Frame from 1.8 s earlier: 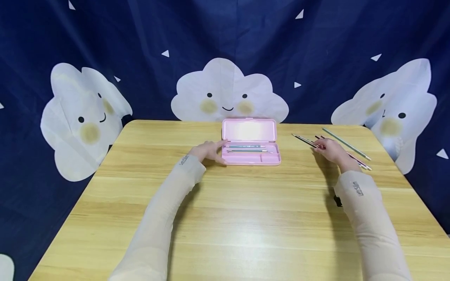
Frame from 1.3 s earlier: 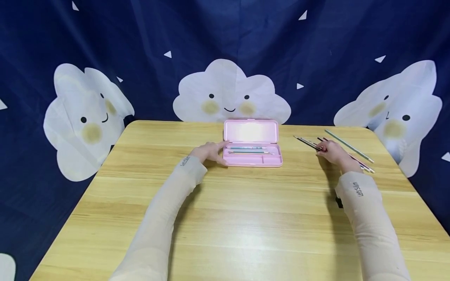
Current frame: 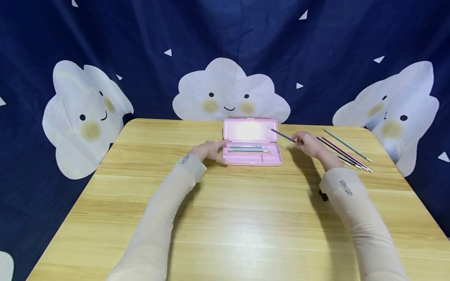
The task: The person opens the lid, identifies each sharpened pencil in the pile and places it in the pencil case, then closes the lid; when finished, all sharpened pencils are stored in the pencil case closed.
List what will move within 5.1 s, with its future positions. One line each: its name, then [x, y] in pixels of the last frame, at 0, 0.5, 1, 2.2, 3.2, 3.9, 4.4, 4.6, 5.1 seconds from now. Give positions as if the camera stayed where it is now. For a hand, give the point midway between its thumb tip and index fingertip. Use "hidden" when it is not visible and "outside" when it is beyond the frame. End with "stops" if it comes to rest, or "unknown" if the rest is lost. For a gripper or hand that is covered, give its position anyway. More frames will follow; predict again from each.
dark blue pencil: [292, 140] [272, 145] [252, 146] stops
right hand: [294, 142] [276, 145] [258, 146] [263, 145] [308, 148] [325, 152] stops

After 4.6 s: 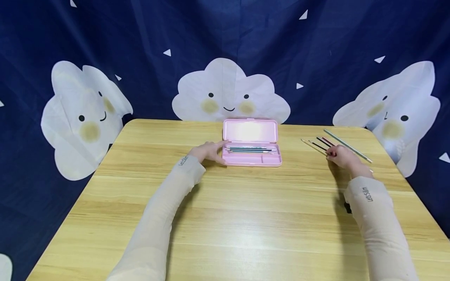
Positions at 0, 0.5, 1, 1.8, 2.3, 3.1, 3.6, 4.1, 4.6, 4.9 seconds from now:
yellow pencil: [324, 153] [322, 154] [319, 156] [295, 149] [269, 150] [250, 151] stops
right hand: [327, 156] [324, 156] [322, 159] [297, 150] [274, 150] [257, 152] [254, 153] [255, 152] [263, 150] [271, 147]

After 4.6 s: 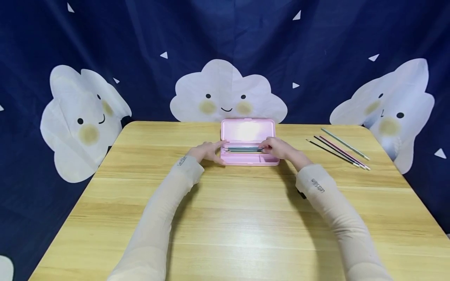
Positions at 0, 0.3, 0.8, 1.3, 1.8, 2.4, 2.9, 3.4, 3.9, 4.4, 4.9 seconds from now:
dark green pencil: [331, 153] [331, 153] [331, 153] [331, 153] [330, 152] [330, 155] [330, 156] [313, 149] [296, 145] [276, 143] [259, 145]
right hand: [261, 150] [269, 146] [288, 147] [311, 149] [327, 153] [330, 156] [331, 158] [313, 150] [296, 147] [278, 144] [262, 146]

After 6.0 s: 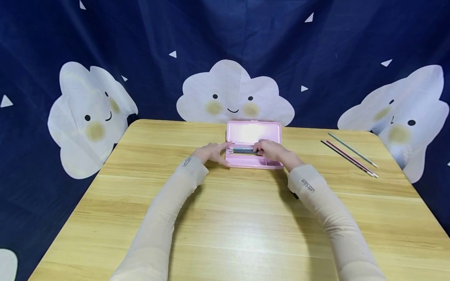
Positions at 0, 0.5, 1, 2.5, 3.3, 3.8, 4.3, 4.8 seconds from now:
right hand: [256, 153] [254, 153] [260, 150] [280, 135] [283, 132] [289, 136] [284, 149] [279, 153]

